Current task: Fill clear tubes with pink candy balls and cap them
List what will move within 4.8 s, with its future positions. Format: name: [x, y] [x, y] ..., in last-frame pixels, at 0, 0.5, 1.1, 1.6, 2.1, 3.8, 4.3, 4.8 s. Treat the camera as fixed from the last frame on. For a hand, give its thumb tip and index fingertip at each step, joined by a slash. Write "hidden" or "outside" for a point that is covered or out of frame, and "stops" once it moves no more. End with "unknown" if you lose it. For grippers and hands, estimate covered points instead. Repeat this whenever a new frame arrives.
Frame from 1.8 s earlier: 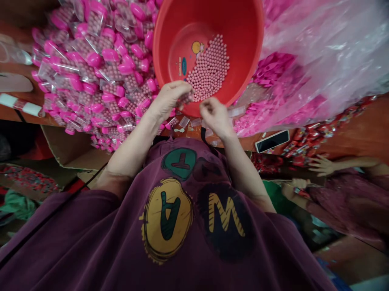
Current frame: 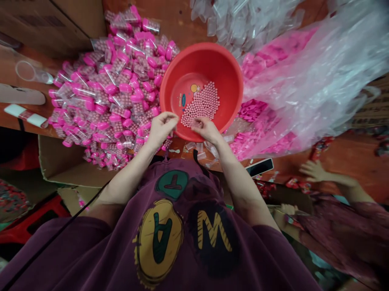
clear plastic tube: [196, 124] [193, 111] [192, 111] [199, 117] [193, 121] [203, 117] [215, 121] [210, 122]
pink tube cap: hidden hidden hidden hidden hidden hidden [240, 120] [225, 119]
left hand: [178, 119]/[178, 119] [169, 113]/[167, 121] [185, 113]/[180, 106] [197, 115]/[197, 113] [191, 128]/[197, 121] [213, 124]/[211, 116] [228, 130]/[224, 122] [228, 129]/[221, 126]
right hand: [192, 128]/[192, 121] [195, 116]/[190, 116] [181, 113]/[190, 105] [189, 120]/[200, 105] [188, 129]/[200, 121] [232, 126]/[229, 135] [240, 120]/[238, 121] [230, 120]/[224, 120]

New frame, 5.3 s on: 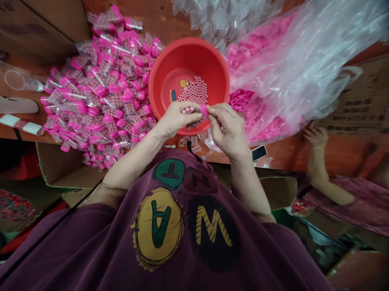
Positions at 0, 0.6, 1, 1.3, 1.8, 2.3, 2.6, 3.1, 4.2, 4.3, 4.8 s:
clear plastic tube: [192, 111] [183, 107] [183, 107] [182, 109] [177, 107] [178, 108] [178, 107] [179, 109] [182, 111] [183, 111] [177, 111]
pink tube cap: [204, 111] [197, 106] [195, 102] [193, 100] [190, 101] [191, 101] [192, 101] [194, 102] [195, 108] [196, 108] [189, 109]
left hand: [208, 114]/[202, 115] [196, 111]/[193, 112] [192, 110]/[192, 111] [189, 110]/[191, 106] [187, 109]/[187, 104] [192, 111]/[190, 108] [191, 111]/[190, 107] [193, 111]/[192, 110] [192, 113]/[192, 112] [193, 113]/[194, 112] [186, 114]/[185, 115]
right hand: [208, 118]/[200, 111] [188, 120]/[195, 99] [184, 118]/[194, 93] [180, 116]/[191, 89] [192, 102]/[191, 92] [192, 103]/[191, 97] [195, 103]/[193, 95] [197, 105]/[195, 97] [181, 121]/[191, 101] [182, 122]/[191, 103] [174, 128]/[188, 103]

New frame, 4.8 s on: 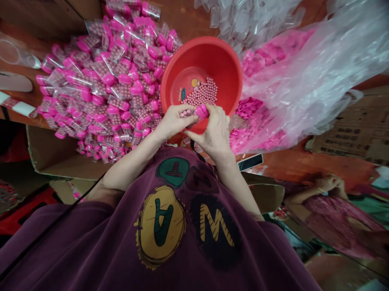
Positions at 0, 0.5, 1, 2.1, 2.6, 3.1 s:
clear plastic tube: [190, 112] [194, 117] [195, 123] [193, 118] [197, 118] [195, 115]
left hand: [199, 117]/[197, 117] [201, 120]/[200, 122] [202, 116]/[199, 119] [204, 114]/[202, 111] [205, 112]/[204, 112] [206, 107]/[202, 109]
right hand: [183, 129]/[201, 105] [188, 127]/[201, 111] [187, 130]/[203, 102] [211, 115]/[206, 101] [191, 129]/[205, 103] [190, 122]/[201, 101]

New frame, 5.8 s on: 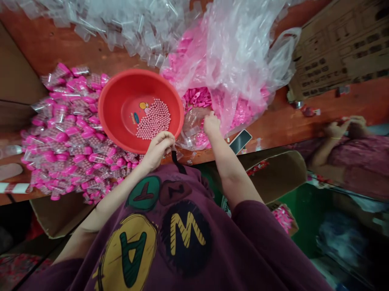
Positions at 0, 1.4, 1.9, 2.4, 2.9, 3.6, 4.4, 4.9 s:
clear plastic tube: [168, 145] [174, 138] [167, 139] [158, 138] [165, 139] [160, 147] [119, 143] hidden
pink tube cap: hidden [179, 131] [173, 134] [165, 132] [168, 131] [160, 140] [121, 136] hidden
left hand: [174, 141]/[172, 141] [184, 136]/[182, 137] [178, 138]/[179, 133] [168, 135]/[170, 134] [172, 133]/[174, 133] [163, 139]/[161, 142] [123, 137]/[119, 133] [107, 129]/[107, 118]
right hand: [207, 121]/[205, 119] [184, 133]/[178, 128] [178, 137]/[172, 133] [175, 137]/[176, 116] [163, 146]/[166, 123] [160, 152]/[159, 132] [137, 156]/[136, 137] [198, 127]/[196, 122]

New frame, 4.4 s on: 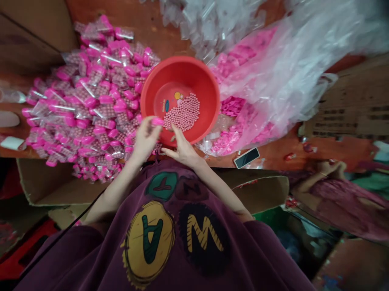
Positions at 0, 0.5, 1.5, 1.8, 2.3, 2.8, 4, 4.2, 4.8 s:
clear plastic tube: hidden hidden [203, 131] [194, 125] [197, 106] [176, 117] [184, 129] [184, 132] [179, 122]
left hand: [160, 124]/[155, 118] [155, 112]/[154, 99] [191, 129]/[188, 122] [188, 126]/[186, 124] [152, 120]/[150, 117] [151, 118]/[149, 117] [185, 127]/[190, 125] [183, 130]/[189, 127] [167, 156]/[165, 152]
right hand: [165, 146]/[168, 126] [220, 133]/[218, 127] [201, 137]/[203, 125] [187, 131]/[193, 116] [194, 110]/[193, 108] [176, 123]/[171, 120] [192, 130]/[185, 128] [189, 132]/[188, 130] [179, 123]/[175, 123]

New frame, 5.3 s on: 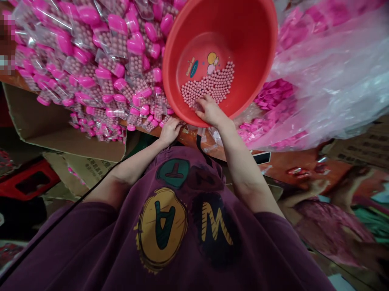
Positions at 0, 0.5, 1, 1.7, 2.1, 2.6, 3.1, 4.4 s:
clear plastic tube: [199, 105] [234, 76] [188, 95] [205, 85] [204, 98] [199, 101] [191, 96] [220, 115]
left hand: [182, 125]/[184, 123] [178, 129]/[181, 119] [177, 130]/[177, 116] [198, 84]/[202, 78] [204, 94]/[210, 90] [197, 97]/[205, 93] [200, 92]/[197, 95] [227, 123]/[225, 113]
right hand: [196, 110]/[194, 103] [231, 81]/[227, 80] [184, 102]/[182, 91] [195, 94]/[207, 72] [204, 105]/[208, 94] [201, 106]/[207, 98] [243, 103]/[241, 102] [273, 113]/[263, 111]

